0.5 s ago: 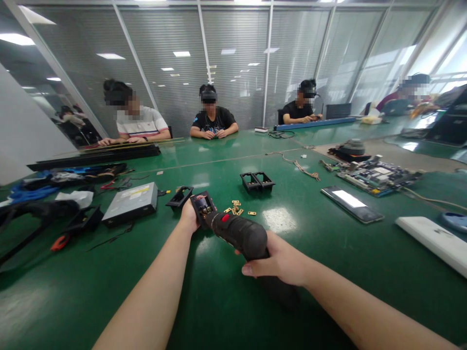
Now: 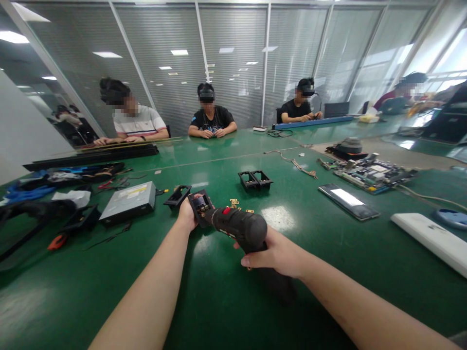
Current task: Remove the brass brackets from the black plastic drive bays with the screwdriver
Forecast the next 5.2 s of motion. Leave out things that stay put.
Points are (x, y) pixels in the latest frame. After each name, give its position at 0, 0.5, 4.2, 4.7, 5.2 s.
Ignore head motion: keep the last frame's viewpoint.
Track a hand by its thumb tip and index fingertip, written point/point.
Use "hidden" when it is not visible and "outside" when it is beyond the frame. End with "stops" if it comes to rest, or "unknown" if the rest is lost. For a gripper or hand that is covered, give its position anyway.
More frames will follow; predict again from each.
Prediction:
right hand: (240, 269)/(239, 249) (244, 267)/(232, 238) (242, 269)/(236, 246) stops

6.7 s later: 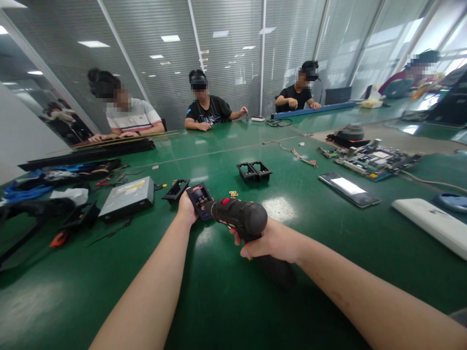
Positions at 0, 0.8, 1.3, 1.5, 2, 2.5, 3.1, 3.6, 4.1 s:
right hand: (242, 259)/(234, 237) (241, 263)/(233, 241) (242, 261)/(236, 242) (242, 260)/(236, 242) (244, 261)/(242, 245) (244, 262)/(239, 245) stops

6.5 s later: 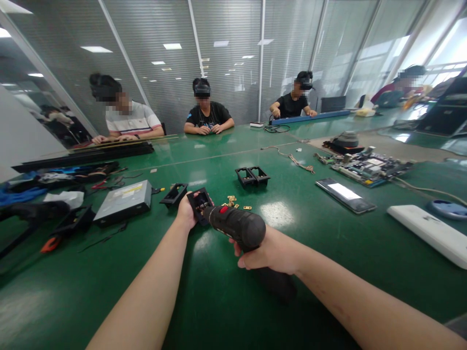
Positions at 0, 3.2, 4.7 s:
right hand: (241, 269)/(232, 247) (231, 273)/(217, 230) (228, 262)/(218, 232)

